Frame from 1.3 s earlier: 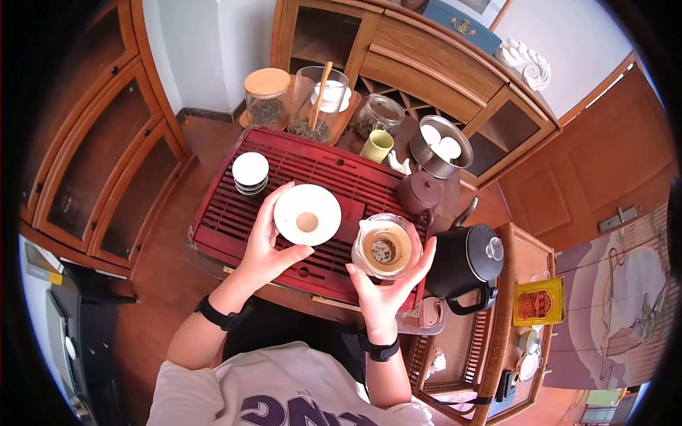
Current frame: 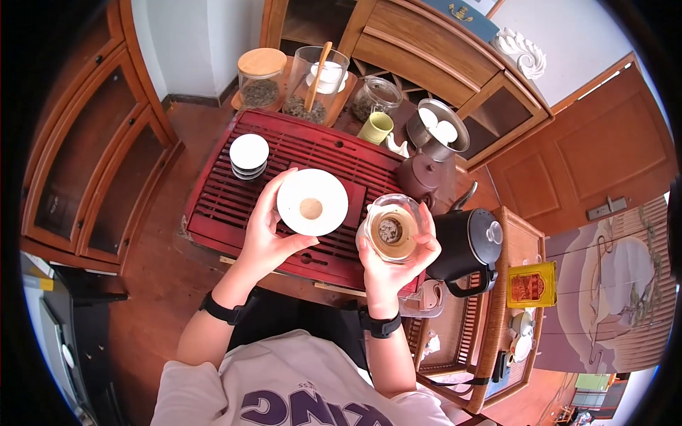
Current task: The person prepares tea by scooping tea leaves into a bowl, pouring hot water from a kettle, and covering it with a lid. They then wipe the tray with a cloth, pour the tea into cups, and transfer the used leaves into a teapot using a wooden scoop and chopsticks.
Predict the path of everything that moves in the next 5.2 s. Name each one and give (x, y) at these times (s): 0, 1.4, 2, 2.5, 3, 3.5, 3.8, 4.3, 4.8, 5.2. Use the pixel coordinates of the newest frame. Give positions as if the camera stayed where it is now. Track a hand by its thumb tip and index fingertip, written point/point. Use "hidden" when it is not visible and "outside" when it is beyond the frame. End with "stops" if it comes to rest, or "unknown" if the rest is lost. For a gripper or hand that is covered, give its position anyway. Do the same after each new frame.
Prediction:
white pitcher with glass strainer: (390, 230) (394, 234) (388, 197) (361, 192) (364, 189) (355, 181) (356, 175) (362, 183) (362, 176) (375, 167)
right hand: (356, 238)/(417, 233) (366, 239)/(426, 232) (356, 230)/(421, 183) (334, 230)/(381, 180) (342, 226)/(376, 176) (333, 220)/(370, 166) (334, 213)/(372, 160) (340, 221)/(373, 172) (336, 214)/(376, 161) (359, 176)/(413, 142)

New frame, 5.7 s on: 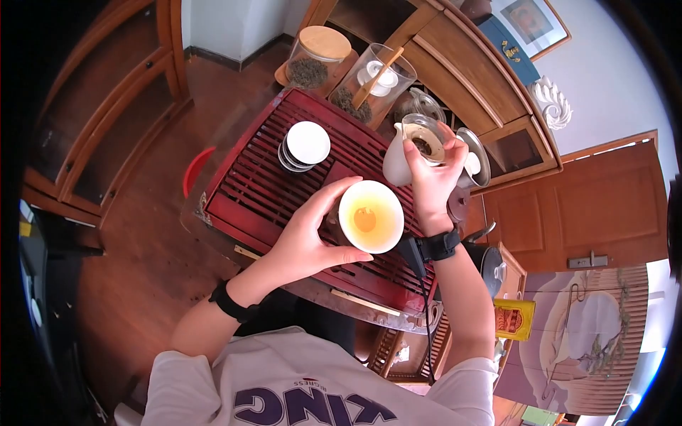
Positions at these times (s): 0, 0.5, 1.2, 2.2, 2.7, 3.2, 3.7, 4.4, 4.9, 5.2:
white-lined tea bowl: (370, 217) (370, 217) (370, 216) (371, 216) (374, 217) (368, 215) (370, 216) (411, 236) (416, 246) (415, 244)
white pitcher with glass strainer: (412, 150) (390, 135) (396, 145) stops
small dark teacup with white inside: (307, 144) (307, 144) (307, 144) (307, 144) (307, 144) (306, 140) (302, 146) (335, 224) (361, 234) (365, 236)
left hand: (365, 264)/(357, 179) (368, 260)/(361, 180) (366, 263)/(357, 180) (346, 258)/(330, 176) (291, 181)/(268, 111) (313, 164)/(310, 119) (311, 172)/(309, 123) (340, 243)/(332, 197) (366, 256)/(361, 212) (370, 256)/(366, 213)
right hand: (399, 146)/(442, 143) (376, 132)/(419, 128) (383, 157)/(425, 126) (346, 259)/(408, 195) (346, 252)/(419, 192) (329, 243)/(395, 190) (328, 240)/(400, 194) (366, 256)/(432, 218) (377, 268)/(440, 224) unknown

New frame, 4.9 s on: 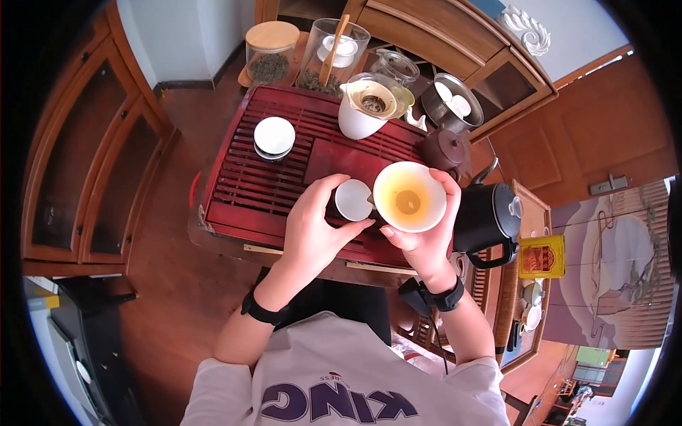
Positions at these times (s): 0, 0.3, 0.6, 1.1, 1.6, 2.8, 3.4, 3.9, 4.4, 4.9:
white-lined tea bowl: (409, 197) (408, 196) (408, 194) (400, 195) (397, 191) (448, 219) (451, 221) stops
small dark teacup with white inside: (354, 200) (358, 201) (361, 201) (358, 201) (355, 200) (356, 200) (377, 187) (403, 159) (410, 164) (411, 163)
left hand: (365, 221)/(346, 178) (369, 219)/(351, 178) (374, 219)/(355, 180) (368, 219)/(354, 179) (367, 219)/(351, 179) (365, 217)/(351, 181) (380, 209)/(378, 170) (406, 178)/(403, 150) (412, 184)/(409, 148) (295, 154)/(285, 122)

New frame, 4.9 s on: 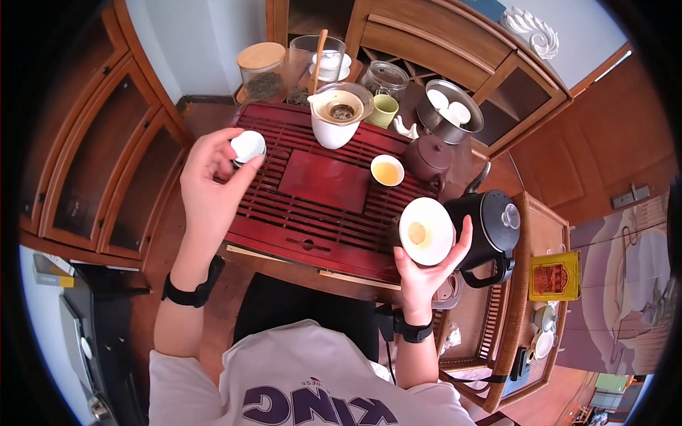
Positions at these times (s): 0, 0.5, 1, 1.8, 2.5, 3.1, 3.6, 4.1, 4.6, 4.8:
white-lined tea bowl: (424, 231) (421, 228) (420, 229) (422, 229) (387, 226) (359, 213) (354, 211) (340, 213) (327, 213) (321, 215)
small dark teacup with white inside: (248, 147) (248, 148) (270, 175) (313, 209) (321, 214) (320, 218) stops
left hand: (254, 162)/(241, 134) (261, 162)/(244, 128) (284, 198)/(267, 154) (327, 230)/(309, 186) (327, 237)/(316, 194) (326, 237)/(312, 198) (325, 239)/(314, 202) (326, 242)/(316, 203) unknown
right hand: (393, 246)/(468, 216) (388, 249)/(453, 210) (390, 248)/(450, 207) (384, 245)/(455, 209) (354, 254)/(421, 196) (331, 250)/(386, 176) (342, 247)/(360, 174) (344, 239)/(330, 177) (342, 227)/(308, 183) (337, 226)/(301, 187)

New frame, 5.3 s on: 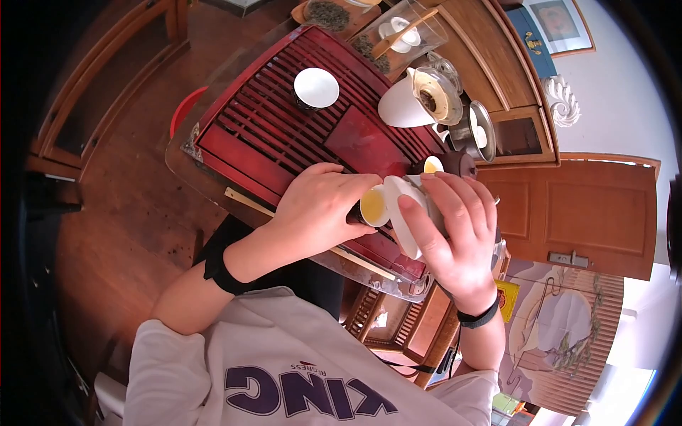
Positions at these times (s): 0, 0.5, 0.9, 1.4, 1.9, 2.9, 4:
white-lined tea bowl: (407, 216) (462, 242) (450, 258) (446, 260) (445, 260) (443, 257) (446, 248)
small dark teacup with white inside: (373, 206) (372, 204) (373, 192) (401, 154) (408, 154) stops
small dark teacup with white inside: (315, 88) (315, 88) (315, 88) (315, 88) (315, 88) (313, 90) (331, 118)
left hand: (369, 224)/(378, 184) (366, 225)/(377, 185) (372, 221)/(385, 176) (397, 175)/(416, 143) (401, 179)/(422, 138) (312, 119)/(323, 66) (429, 125)/(465, 64)
right hand: (414, 219)/(400, 197) (446, 253)/(488, 231) (430, 266)/(471, 251) (424, 272)/(465, 251) (424, 271)/(465, 252) (420, 267)/(463, 248) (434, 283)/(466, 242)

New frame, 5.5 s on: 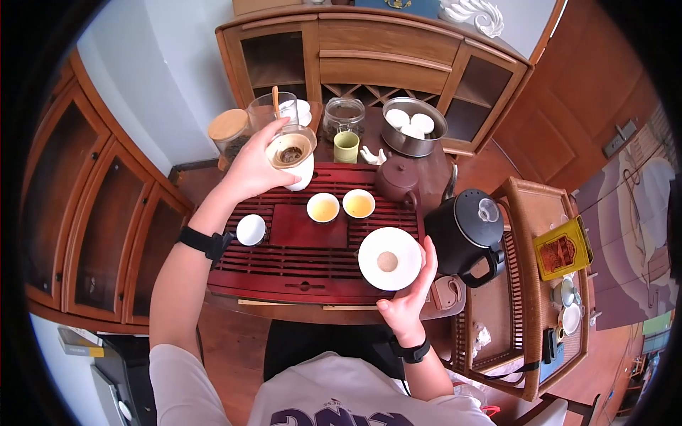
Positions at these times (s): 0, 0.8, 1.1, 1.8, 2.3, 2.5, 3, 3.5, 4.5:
white pitcher with glass strainer: (292, 158) (408, 220) (426, 230) (423, 253) (439, 245) (436, 247) (428, 250) (436, 247) (443, 253)
left hand: (297, 180)/(290, 121) (389, 266)/(407, 136) (391, 291)/(391, 149) (389, 299)/(372, 215) (389, 295)/(356, 219) (391, 297)/(359, 222) (385, 297)/(361, 225) (383, 294)/(365, 231) (383, 292)/(364, 230)
right hand: (372, 305)/(428, 237) (358, 281)/(459, 172) (384, 277)/(475, 191) (389, 296)/(460, 223) (411, 287)/(455, 241) (409, 286)/(453, 236) (415, 286)/(426, 242) (426, 281)/(429, 238) (436, 285)/(441, 246)

